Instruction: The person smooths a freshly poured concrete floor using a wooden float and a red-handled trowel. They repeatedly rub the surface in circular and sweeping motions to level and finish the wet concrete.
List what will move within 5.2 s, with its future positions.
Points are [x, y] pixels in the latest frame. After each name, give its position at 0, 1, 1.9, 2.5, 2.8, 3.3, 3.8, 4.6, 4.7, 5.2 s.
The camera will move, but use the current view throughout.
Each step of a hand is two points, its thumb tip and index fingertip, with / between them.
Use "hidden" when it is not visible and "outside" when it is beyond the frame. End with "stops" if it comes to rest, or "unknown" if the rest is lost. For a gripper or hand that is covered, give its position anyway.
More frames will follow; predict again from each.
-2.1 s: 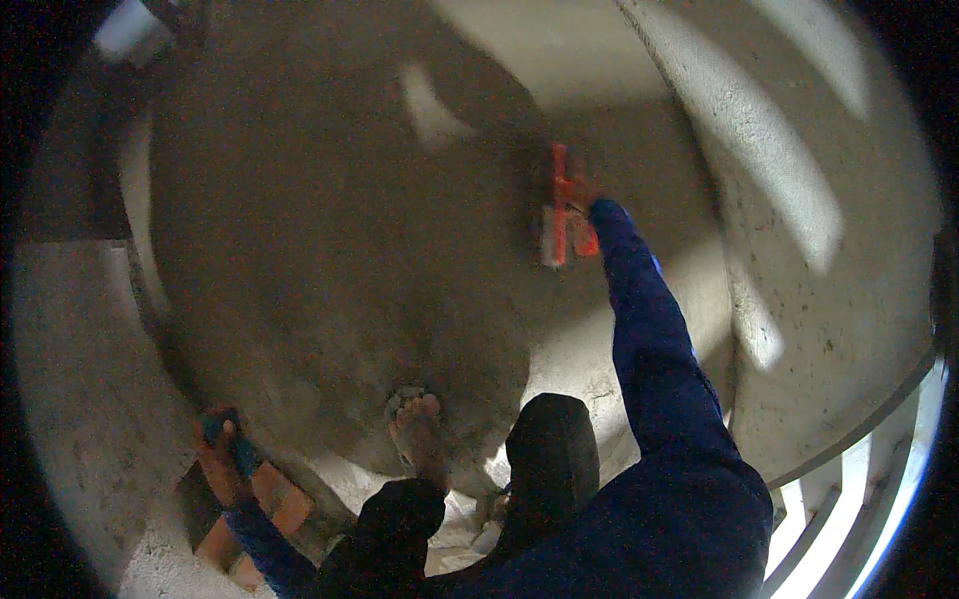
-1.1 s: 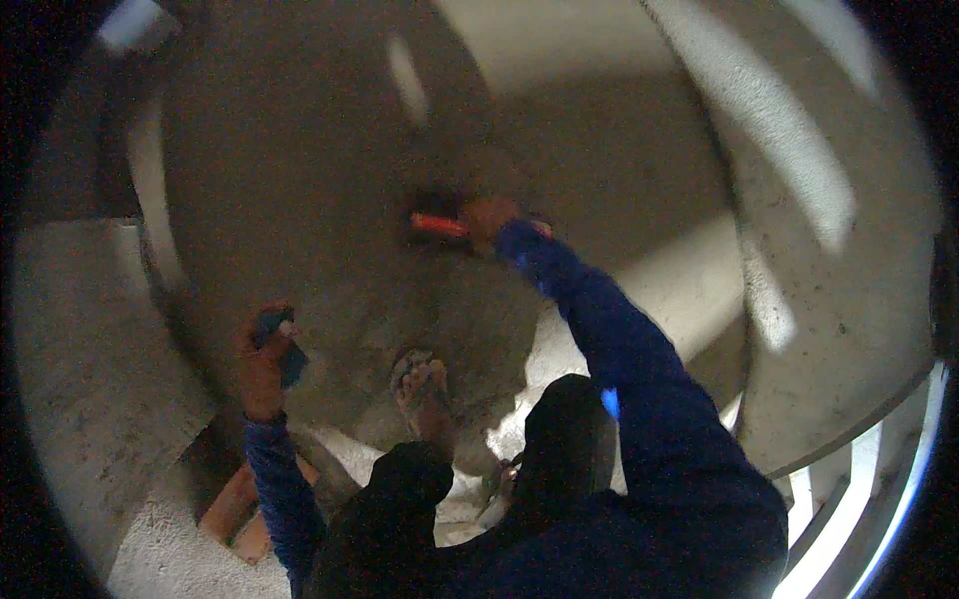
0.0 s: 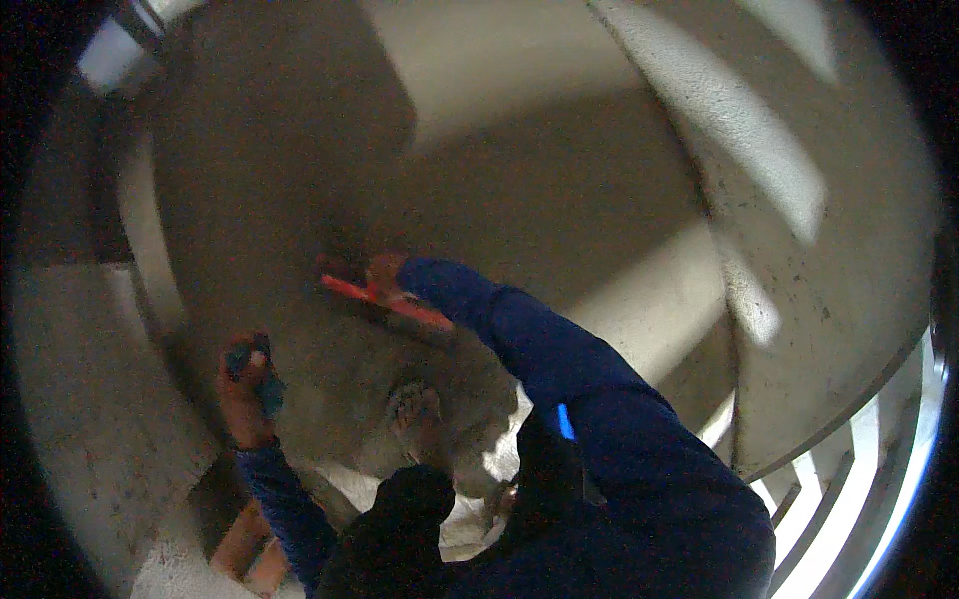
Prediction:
red-handled steel trowel: [384, 302] [559, 248] [410, 327] [559, 217] [562, 334] [592, 236] [439, 310] [579, 354] [608, 351] [616, 275]
blue sponge: [259, 377] [250, 387] [257, 394] [278, 381] [289, 375] [253, 407] [285, 374] [302, 413] [299, 416] [243, 426]
left hand: [256, 358]/[248, 341] [249, 365]/[244, 351] [247, 373]/[244, 360] [273, 373]/[268, 350] [291, 356]/[282, 339] [248, 385]/[237, 374] [284, 349]/[277, 333] [314, 394]/[303, 377] [308, 390]/[287, 366] [243, 408]/[235, 391]
right hand: [376, 286]/[379, 272] [552, 241]/[553, 232] [413, 315]/[412, 305] [562, 226]/[565, 217] [563, 334]/[565, 322] [596, 226]/[602, 230] [437, 308]/[441, 295] [588, 353]/[589, 343] [609, 354]/[612, 347] [616, 264]/[621, 262]

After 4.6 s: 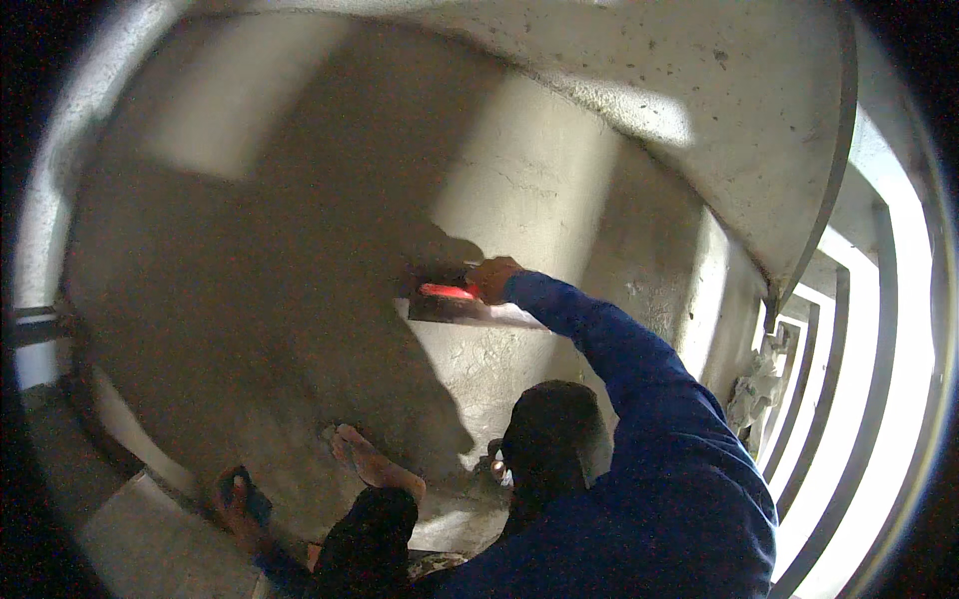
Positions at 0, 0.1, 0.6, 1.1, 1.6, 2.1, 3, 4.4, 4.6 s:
red-handled steel trowel: [470, 298] [505, 272] [467, 194] [464, 348] [628, 384] [625, 424] [551, 289] [500, 304] [509, 278]
blue sponge: [249, 497] [246, 501] [241, 526] [256, 456] [351, 411] [297, 513] outside [243, 536] [246, 540]
left hand: [242, 480]/[240, 472] [235, 481]/[223, 471] [230, 514]/[226, 505] [266, 438]/[262, 425] [371, 410]/[371, 385] [506, 315]/[487, 316] outside/[225, 597] [226, 524]/[216, 504] [228, 528]/[215, 510]
right hand: [476, 291]/[475, 281] [506, 275]/[509, 265] [455, 187]/[468, 179] [464, 352]/[467, 345] [632, 383]/[628, 376] [629, 425]/[625, 420] [545, 286]/[550, 276] [509, 295]/[499, 285] [521, 272]/[513, 260]

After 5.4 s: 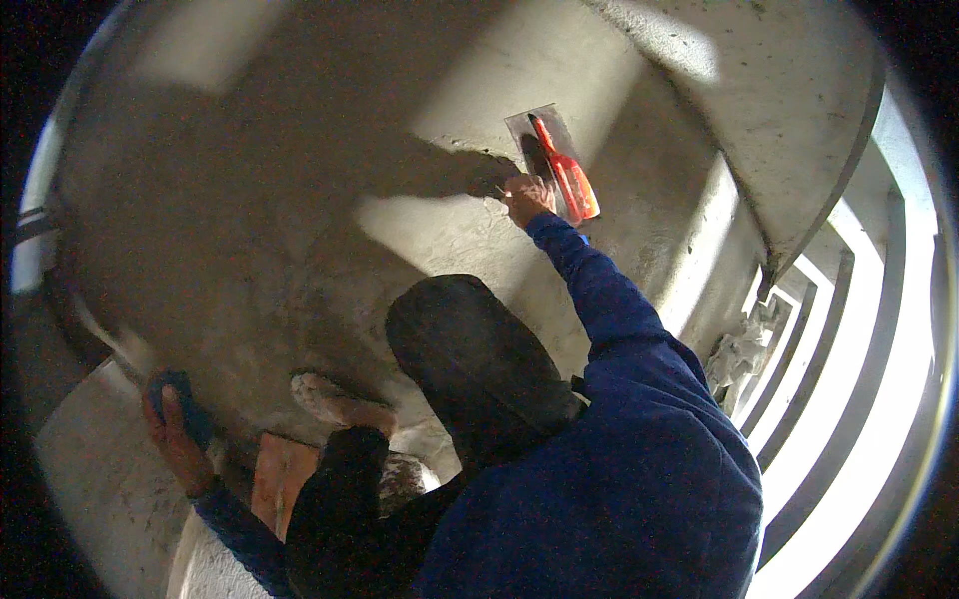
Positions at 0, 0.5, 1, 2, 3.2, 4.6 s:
red-handled steel trowel: [553, 166] [553, 166] [553, 166] [604, 220] [503, 223] [498, 238]
blue sponge: [183, 407] [186, 404] [184, 405] [181, 407] [179, 419] [174, 434]
left hand: [168, 392]/[163, 373] [169, 389]/[164, 370] [164, 370]/[154, 354] [167, 391]/[161, 373] [161, 405]/[156, 383] [151, 420]/[148, 396]
right hand: [507, 203]/[508, 186] [501, 221]/[508, 217] [673, 371]/[676, 374] [600, 217]/[605, 216] [514, 229]/[511, 223] [503, 238]/[500, 232]

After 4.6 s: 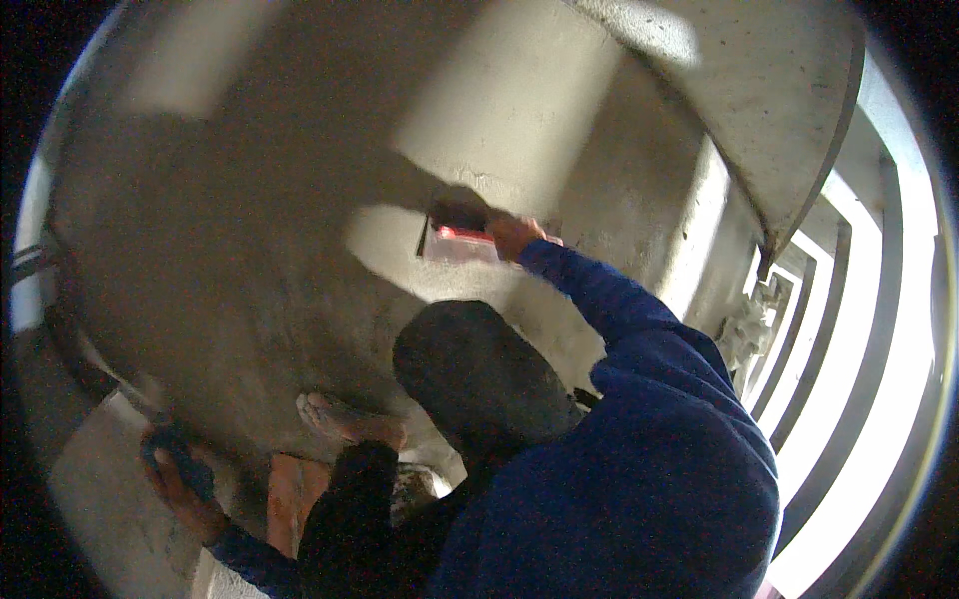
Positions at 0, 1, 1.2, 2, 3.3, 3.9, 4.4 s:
red-handled steel trowel: [490, 241] [405, 238] [472, 95] [579, 121] [355, 161] [400, 106] [411, 82]
blue sponge: [181, 461] [189, 480] [216, 510] hidden [248, 358] [192, 388] [149, 413]
left hand: [157, 449]/[153, 425] [172, 472]/[162, 454] [201, 493]/[197, 483] [223, 502]/[220, 496] [243, 337]/[239, 324] [138, 194]/[138, 202] [137, 407]/[142, 384]
right hand: [495, 240]/[492, 235] [401, 228]/[398, 213] [459, 90]/[471, 78] [575, 116]/[577, 116] [349, 168]/[342, 161] [383, 133]/[387, 118] [398, 132]/[390, 109]

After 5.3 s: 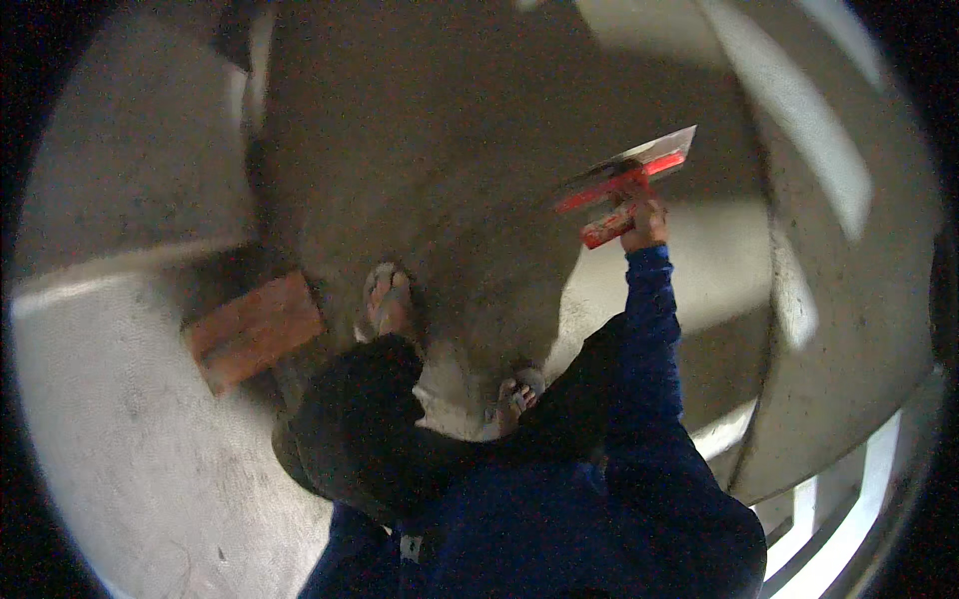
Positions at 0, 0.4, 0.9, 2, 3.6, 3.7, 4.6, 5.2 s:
red-handled steel trowel: [628, 175] [618, 168] [622, 148] [608, 242] [603, 105] [578, 93] [649, 111] [607, 186]
blue sponge: hidden hidden [310, 476] [469, 62] [247, 78] [252, 71] [299, 43] [324, 24]
left hand: [402, 272]/[394, 264] [394, 309]/[388, 304] [308, 460]/[314, 465] [479, 38]/[474, 40] [247, 58]/[249, 70] [254, 50]/[257, 62] [307, 21]/[304, 29] [329, 4]/[330, 15]
right hand: [626, 195]/[626, 183] [615, 186]/[618, 178] [633, 152]/[624, 147] [612, 248]/[619, 246] [603, 101]/[601, 101] [579, 88]/[578, 89] [646, 114]/[652, 112] [605, 184]/[609, 188]

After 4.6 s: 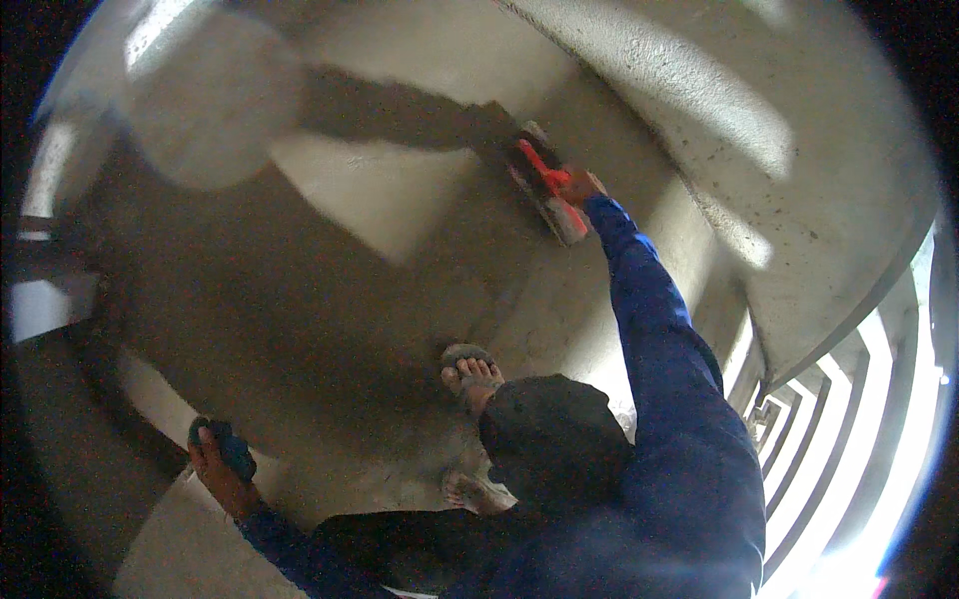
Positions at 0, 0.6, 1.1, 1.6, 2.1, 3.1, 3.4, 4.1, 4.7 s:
red-handled steel trowel: [548, 183] [565, 301] [498, 164] [346, 329] [361, 206] [290, 287] [344, 249] [478, 231] [298, 208]
blue sponge: [226, 449] [224, 420] [221, 470] [218, 469] [220, 517] [228, 533] [228, 540] [220, 530] [229, 560]
left hand: [206, 429]/[204, 421] [202, 399]/[211, 396] [194, 452]/[200, 444] [191, 458]/[196, 447] [192, 502]/[193, 490] [202, 523]/[199, 512] [205, 531]/[201, 519] [193, 521]/[190, 510] [203, 551]/[196, 542]
right hand: [550, 191]/[550, 178] [564, 303]/[566, 298] [489, 164]/[485, 151] [333, 314]/[326, 302] [362, 218]/[361, 207] [290, 293]/[295, 277] [352, 247]/[341, 237] [488, 243]/[477, 228] [308, 202]/[299, 182]

